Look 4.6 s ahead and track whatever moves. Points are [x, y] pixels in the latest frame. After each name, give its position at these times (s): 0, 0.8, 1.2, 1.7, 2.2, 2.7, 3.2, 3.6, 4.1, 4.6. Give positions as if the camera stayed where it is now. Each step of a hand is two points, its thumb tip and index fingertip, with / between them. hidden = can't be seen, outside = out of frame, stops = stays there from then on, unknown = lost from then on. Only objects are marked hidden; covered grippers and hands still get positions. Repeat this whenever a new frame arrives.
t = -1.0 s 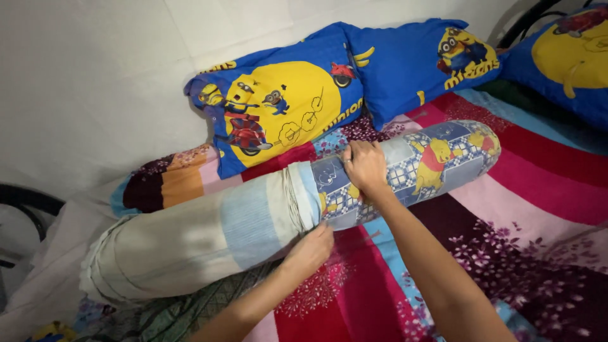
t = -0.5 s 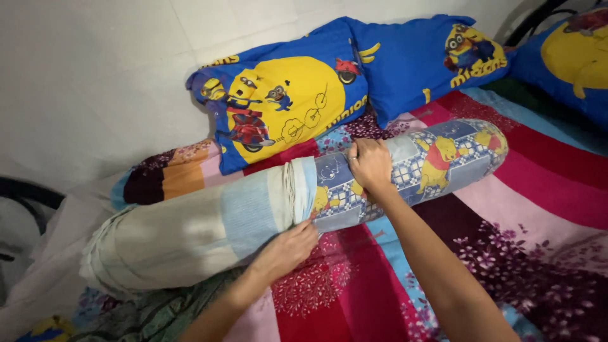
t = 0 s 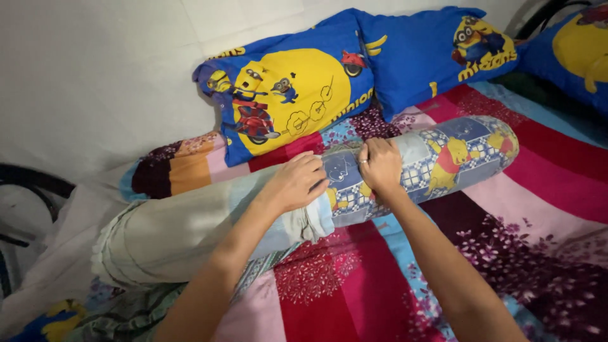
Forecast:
Winnie the Pooh bolster pillow: [410, 169] [424, 190] [424, 195] [421, 199] [417, 197] [429, 211] [458, 195] [457, 198] [452, 195] [446, 205]
pale striped bolster cover: [209, 231] [208, 253] [207, 254] [210, 259] [211, 261] [216, 282] [219, 216] [237, 214] [235, 211] [228, 219]
left hand: [331, 182]/[321, 179] [325, 207]/[327, 199] [329, 188]/[321, 191] [319, 185]/[303, 183] [306, 186]/[302, 185] [317, 191]/[307, 193] [349, 184]/[334, 164] [339, 199]/[314, 174] [332, 178]/[300, 161] [298, 190]/[290, 189]
right hand: [363, 145]/[365, 151] [381, 184]/[379, 186] [386, 205]/[381, 201] [390, 224]/[385, 214] [393, 232]/[389, 219] [362, 203]/[368, 193] [374, 160]/[371, 149] [347, 162]/[357, 156] [345, 159]/[358, 159] [354, 174]/[363, 181]

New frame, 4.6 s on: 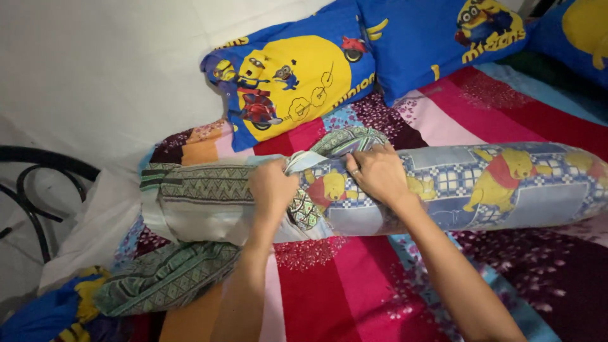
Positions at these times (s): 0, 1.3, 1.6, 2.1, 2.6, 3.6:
Winnie the Pooh bolster pillow: [437, 188] [428, 204] [430, 215] [436, 228] [427, 211] [423, 203]
pale striped bolster cover: [228, 201] [221, 218] [217, 240] [223, 275] [217, 245] [222, 226]
left hand: [295, 175]/[287, 173] [293, 174]/[284, 178] [301, 221]/[286, 223] [324, 305]/[308, 302] [310, 254]/[300, 256] [296, 170]/[295, 168]
right hand: [347, 159]/[358, 166] [351, 184]/[364, 194] [358, 221]/[371, 232] [385, 281]/[395, 287] [373, 250]/[382, 258] [357, 232]/[370, 243]

